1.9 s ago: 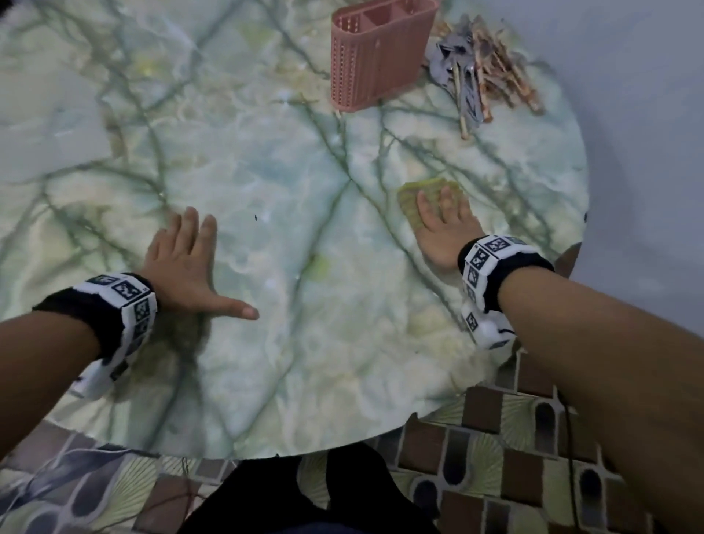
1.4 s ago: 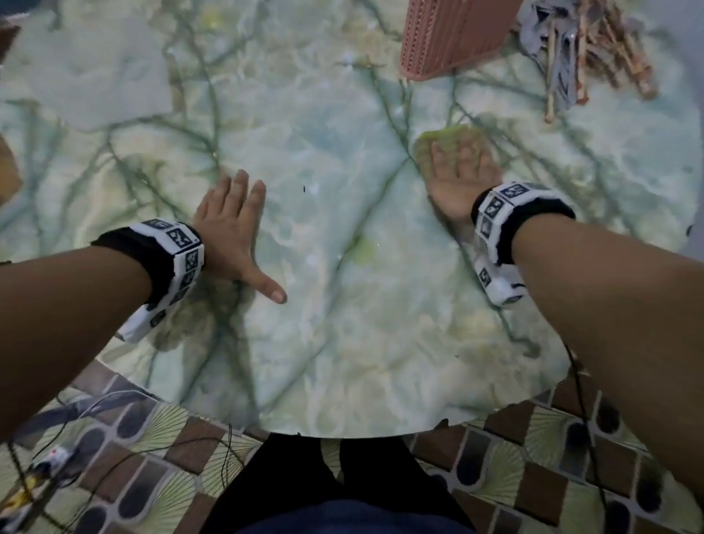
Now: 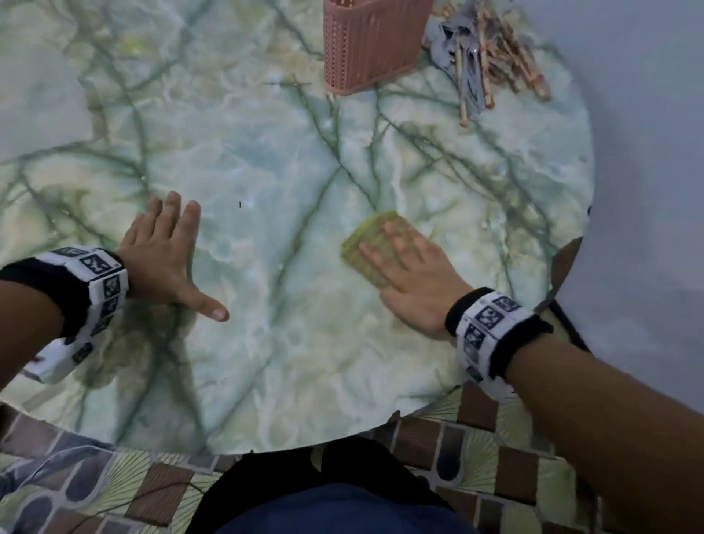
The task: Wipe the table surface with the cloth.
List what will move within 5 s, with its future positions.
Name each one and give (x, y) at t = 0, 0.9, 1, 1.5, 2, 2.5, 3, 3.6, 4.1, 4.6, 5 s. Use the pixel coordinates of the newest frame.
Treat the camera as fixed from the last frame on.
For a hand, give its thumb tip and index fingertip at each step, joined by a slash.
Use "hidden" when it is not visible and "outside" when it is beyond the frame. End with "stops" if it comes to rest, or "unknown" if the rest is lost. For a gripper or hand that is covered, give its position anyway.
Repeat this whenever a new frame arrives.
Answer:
folded yellow-green cloth: (380, 248) (246, 257) (266, 300) (465, 200) (511, 172) (368, 245) (509, 183) (425, 282) (481, 170) (362, 237) (455, 187)
left hand: (231, 314)/(194, 199) (231, 315)/(198, 199) (231, 316)/(198, 198) (270, 261)/(230, 177) (330, 243)/(299, 155) (319, 255)/(300, 153) stops
right hand: (383, 285)/(366, 241) (262, 306)/(232, 274) (286, 357)/(250, 317) (447, 223)/(450, 183) (484, 183)/(495, 165) (371, 291)/(350, 244) (482, 200)/(492, 174) (428, 327)/(406, 276) (455, 192)/(463, 160) (360, 286)/(341, 237) (442, 221)/(438, 180)

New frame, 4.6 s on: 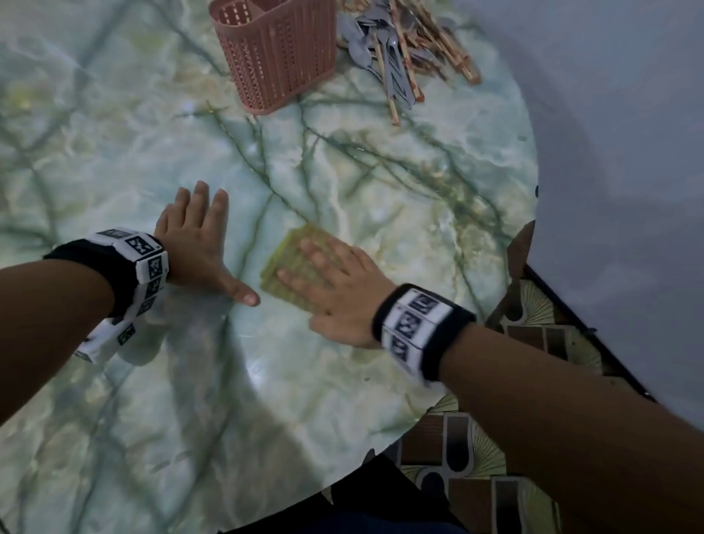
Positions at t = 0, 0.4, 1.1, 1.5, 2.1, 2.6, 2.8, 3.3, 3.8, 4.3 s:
folded yellow-green cloth: (305, 266) (393, 193) (364, 203) (224, 270) (127, 319) (166, 249) (115, 227) (156, 260) outside (178, 211)
left hand: (264, 298)/(226, 190) (262, 298)/(225, 189) (263, 294)/(221, 189) outside outside outside outside outside outside outside
right hand: (311, 320)/(283, 270) (387, 231)/(376, 188) (365, 191)/(380, 190) (215, 260)/(221, 243) (113, 306)/(132, 246) (152, 273)/(168, 230) (85, 250)/(110, 212) (150, 291)/(154, 246) outside (156, 237)/(177, 198)

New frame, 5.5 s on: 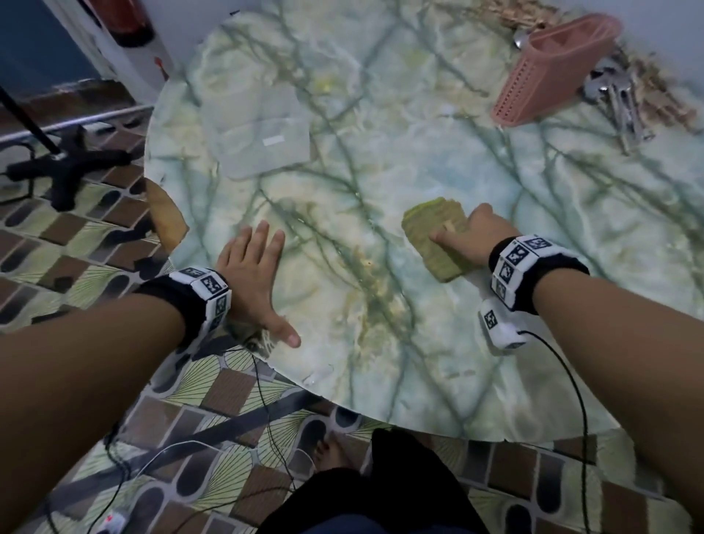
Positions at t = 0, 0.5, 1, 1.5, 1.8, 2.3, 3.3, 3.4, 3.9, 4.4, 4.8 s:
folded yellow-green cloth: (439, 237) (348, 245) (225, 273) (118, 238) (100, 210) (76, 138) (79, 44) (86, 36) (152, 8) (201, 3) (251, 12)
left hand: (304, 340)/(282, 227) (247, 275)/(206, 233) (121, 288)/(77, 268) (13, 261)/outside (9, 227)/outside outside (8, 32)/(10, 14) (23, 21)/(25, 3) outside outside outside
right hand: (433, 231)/(472, 228) (341, 231)/(341, 223) (220, 255)/(213, 249) (111, 220)/(109, 212) (98, 196)/(92, 186) (75, 128)/(71, 114) (81, 36)/(79, 22) (90, 28)/(87, 11) (157, 5)/outside outside (261, 8)/(267, 0)

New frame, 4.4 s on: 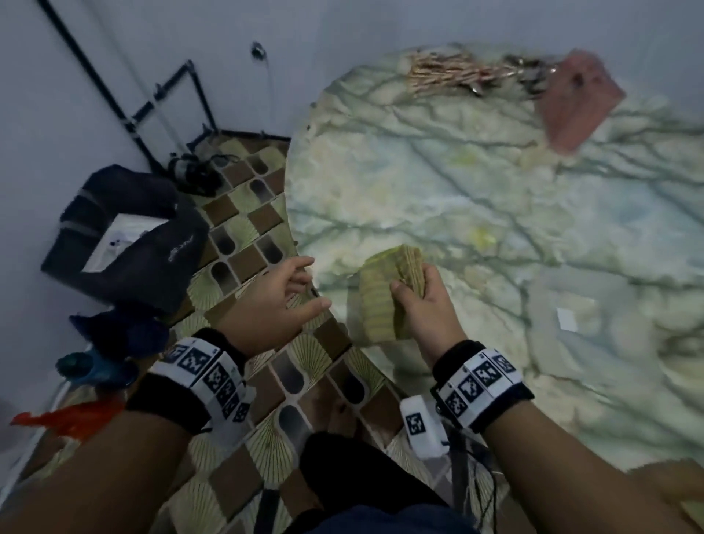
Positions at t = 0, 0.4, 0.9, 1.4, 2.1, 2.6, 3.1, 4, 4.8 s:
folded yellow-green cloth: (391, 293) (416, 248) (456, 207) (451, 256) (471, 265) (482, 270) (495, 264) (503, 236) (463, 203)
left hand: (328, 299)/(313, 259) (366, 230)/(362, 196) (399, 176)/(414, 156) (401, 176)/(426, 162) (384, 164)/(424, 138) (379, 154)/(433, 130) stops
right hand: (393, 280)/(396, 266) (422, 236)/(429, 224) (466, 197)/(477, 200) (467, 246)/(487, 258) (451, 255)/(491, 267) (464, 258)/(500, 278) (476, 250)/(510, 272) (482, 227)/(516, 244) (441, 203)/(476, 204)

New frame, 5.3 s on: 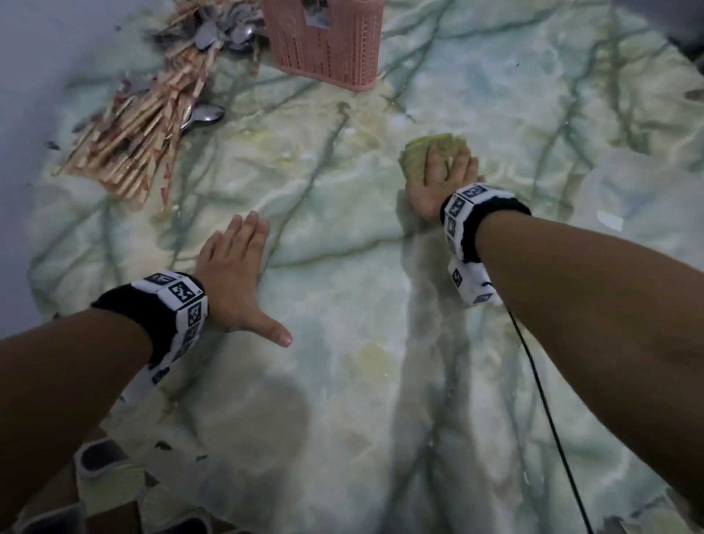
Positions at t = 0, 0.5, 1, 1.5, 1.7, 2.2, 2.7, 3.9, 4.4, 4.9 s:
folded yellow-green cloth: (432, 161) (391, 261) (517, 288) (382, 282) (347, 428) (499, 260) (366, 431) (450, 386) (517, 293) (377, 232)
left hand: (296, 340)/(266, 217) (297, 339)/(266, 219) (287, 434)/(261, 288) (284, 473)/(253, 311) (283, 477)/(254, 313) (285, 472)/(253, 309) (285, 477)/(254, 310) (285, 477)/(253, 311) (286, 471)/(254, 306) (241, 355)/(225, 278)
right hand: (409, 176)/(433, 152) (385, 295)/(385, 245) (497, 307)/(518, 271) (369, 318)/(375, 273) (359, 491)/(331, 411) (471, 279)/(498, 247) (379, 497)/(350, 409) (453, 439)/(439, 362) (499, 321)/(514, 272) (366, 259)/(375, 216)

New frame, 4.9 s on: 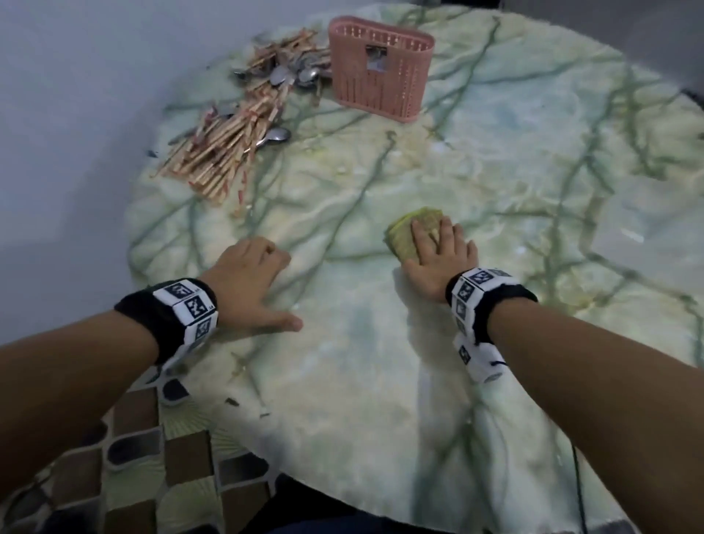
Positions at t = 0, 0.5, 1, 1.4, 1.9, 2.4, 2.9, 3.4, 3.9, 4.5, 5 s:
folded yellow-green cloth: (418, 235) (421, 185) (333, 156) (349, 222) (386, 147) (305, 232) (330, 176) (370, 235) (388, 251) (437, 270) (429, 327)
left hand: (303, 325)/(287, 264) (241, 316)/(228, 233) (239, 314)/(229, 242) (239, 316)/(227, 228) (237, 315)/(227, 224) (237, 317)/(227, 225) (237, 318)/(227, 227) (238, 317)/(227, 225) (255, 322)/(261, 245) (427, 267)/(413, 255) (424, 314)/(405, 277)
right hand: (407, 257)/(416, 222) (407, 199)/(423, 176) (319, 170)/(333, 151) (343, 246)/(346, 213) (367, 165)/(386, 142) (301, 261)/(303, 225) (315, 198)/(330, 169) (361, 264)/(366, 224) (387, 254)/(412, 250) (434, 264)/(443, 261) (454, 303)/(482, 313)

